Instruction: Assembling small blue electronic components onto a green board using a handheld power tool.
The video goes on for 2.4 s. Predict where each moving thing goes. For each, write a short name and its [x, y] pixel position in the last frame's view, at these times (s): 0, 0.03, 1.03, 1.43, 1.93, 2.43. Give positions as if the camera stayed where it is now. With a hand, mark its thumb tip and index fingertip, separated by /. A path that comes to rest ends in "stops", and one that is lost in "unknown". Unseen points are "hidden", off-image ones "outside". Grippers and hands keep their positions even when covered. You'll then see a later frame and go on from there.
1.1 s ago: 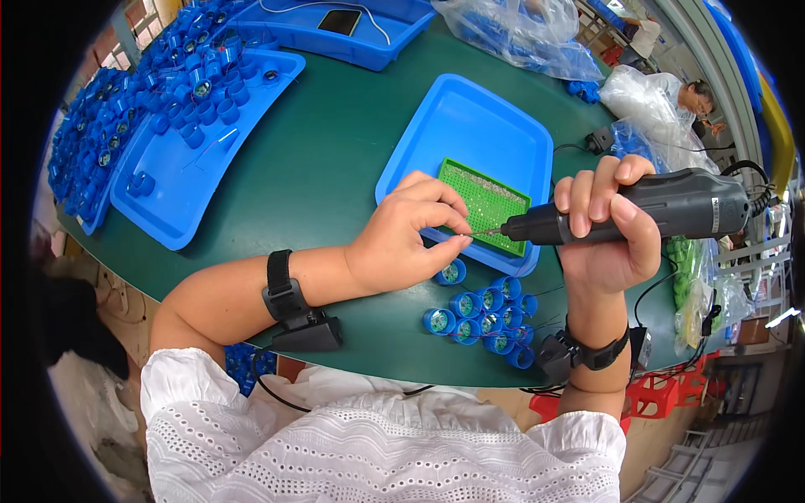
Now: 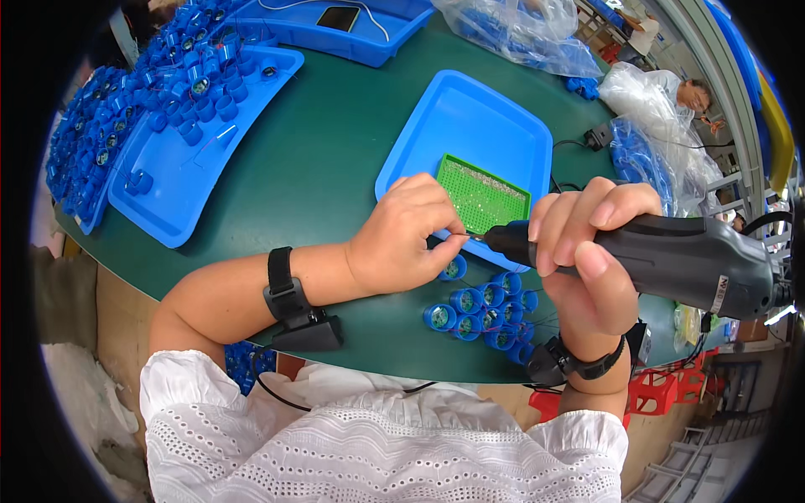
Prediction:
right hand: [582, 251]/[609, 210] [583, 252]/[610, 210] [596, 253]/[618, 206] [593, 256]/[617, 210] [601, 257]/[624, 214] [604, 256]/[625, 212]

